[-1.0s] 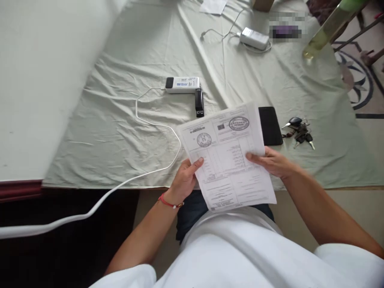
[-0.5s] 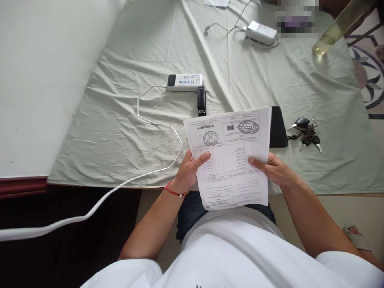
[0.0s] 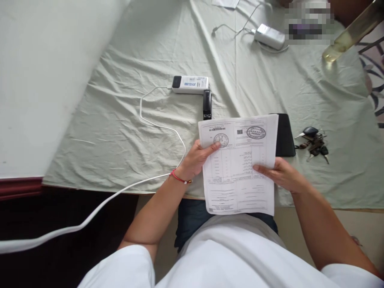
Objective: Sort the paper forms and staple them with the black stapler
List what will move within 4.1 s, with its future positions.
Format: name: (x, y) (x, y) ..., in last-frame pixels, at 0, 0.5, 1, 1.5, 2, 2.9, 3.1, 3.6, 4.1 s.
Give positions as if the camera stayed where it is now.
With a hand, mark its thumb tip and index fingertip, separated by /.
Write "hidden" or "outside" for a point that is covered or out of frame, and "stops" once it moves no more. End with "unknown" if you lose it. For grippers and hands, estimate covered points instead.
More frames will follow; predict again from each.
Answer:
stack of white printed paper forms: (239, 166) (237, 165) (241, 168) (239, 172) (238, 173) (230, 160) (231, 157) stops
left hand: (222, 144)/(224, 139) (222, 142)/(225, 140) (217, 138)/(223, 144) (210, 134)/(213, 146) (212, 132)/(216, 143) (202, 125)/(202, 129) stops
right hand: (255, 165)/(249, 161) (223, 124)/(215, 123) (219, 125)/(218, 135) (215, 131)/(210, 137) (216, 126)/(218, 136) (213, 115)/(214, 122) (214, 113)/(215, 120) (218, 108)/(210, 105) (219, 117)/(202, 110)

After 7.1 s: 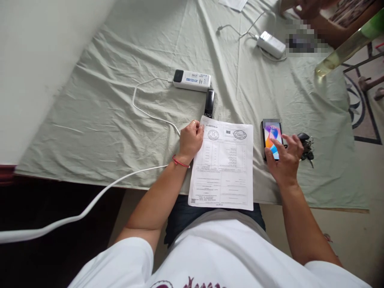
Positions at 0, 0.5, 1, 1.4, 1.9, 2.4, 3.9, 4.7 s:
stack of white printed paper forms: (223, 163) (223, 163) (223, 163) (223, 163) (223, 162) (223, 163) (214, 146) (219, 146)
left hand: (201, 125)/(201, 131) (201, 126)/(200, 131) (201, 125)/(200, 131) (201, 126)/(200, 131) (201, 126)/(200, 131) (201, 126)/(200, 131) (182, 109)/(182, 117) (190, 117)/(190, 120)
right hand: (267, 148)/(271, 140) (291, 146)/(286, 146) (278, 149)/(273, 147) (271, 150)/(269, 146) (269, 150)/(268, 145) (269, 150)/(268, 145) (237, 130)/(232, 131) (246, 127)/(248, 134)

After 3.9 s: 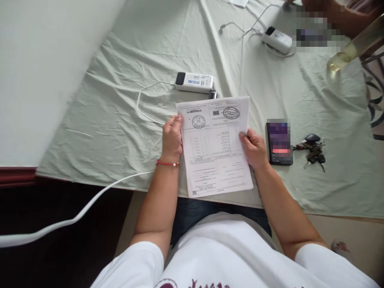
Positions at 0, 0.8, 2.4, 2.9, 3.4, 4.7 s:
stack of white printed paper forms: (216, 149) (221, 150) (222, 150) (221, 150) (224, 148) (221, 151)
left hand: (183, 112)/(184, 120) (192, 120)/(191, 123) (190, 119)/(192, 125) (192, 119)/(186, 124) (190, 123)/(174, 112) (191, 125)/(186, 121)
right hand: (239, 133)/(235, 134) (250, 129)/(251, 136) (251, 130)/(251, 129) (247, 130)/(249, 127) (254, 128)/(256, 131) (251, 129)/(253, 131)

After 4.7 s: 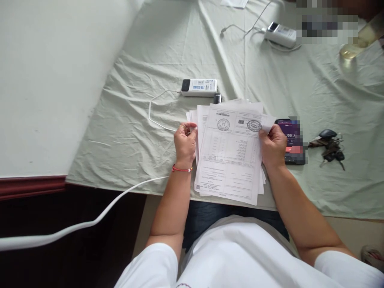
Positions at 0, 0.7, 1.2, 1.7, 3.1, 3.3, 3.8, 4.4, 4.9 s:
stack of white printed paper forms: (230, 153) (230, 156) (230, 156) (230, 156) (236, 160) stops
left hand: (198, 128)/(193, 125) (201, 127)/(196, 131) (197, 129)/(191, 124) (199, 128)/(199, 129) (206, 129)/(204, 131) (205, 129)/(203, 129) (208, 130)/(206, 131) (216, 131)/(203, 121) (223, 137)/(217, 131)
right hand: (259, 128)/(262, 130) (256, 129)/(258, 131) (257, 129)/(258, 128) (256, 129)/(257, 129) (261, 128)/(259, 133) (263, 128)/(262, 129) (268, 125)/(266, 127) stops

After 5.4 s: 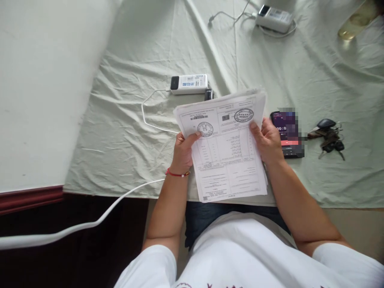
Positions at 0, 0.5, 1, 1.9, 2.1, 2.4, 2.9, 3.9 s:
stack of white printed paper forms: (226, 150) (228, 131) (241, 123) (243, 173) (240, 180) (238, 179) (240, 179) (236, 170)
left hand: (202, 132)/(199, 127) (200, 126)/(202, 120) (216, 148)/(208, 131) (215, 180)/(222, 169) (204, 164)/(215, 159) (208, 161)/(218, 166) (206, 149)/(209, 151) (198, 127)/(202, 125)
right hand: (252, 124)/(248, 115) (245, 139)/(244, 131) (260, 144)/(256, 121) (261, 168)/(253, 160) (255, 174)/(249, 169) (260, 161)/(251, 156) (261, 156)/(256, 159) (258, 150)/(256, 152)

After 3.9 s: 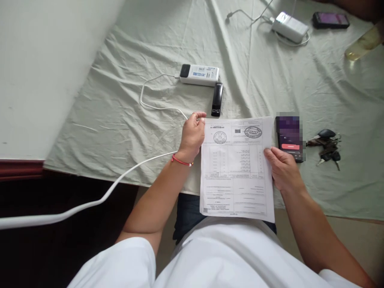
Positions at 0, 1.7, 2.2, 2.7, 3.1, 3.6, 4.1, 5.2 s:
stack of white printed paper forms: (237, 166) (241, 155) (240, 155) (238, 154) (238, 153) (237, 154) (237, 154) (229, 154)
left hand: (203, 119)/(208, 117) (208, 118)/(209, 126) (209, 121)/(210, 126) (208, 121)/(210, 126) (208, 121)/(210, 126) (209, 121)/(211, 126) (208, 122)/(210, 127) (199, 123)/(201, 127)

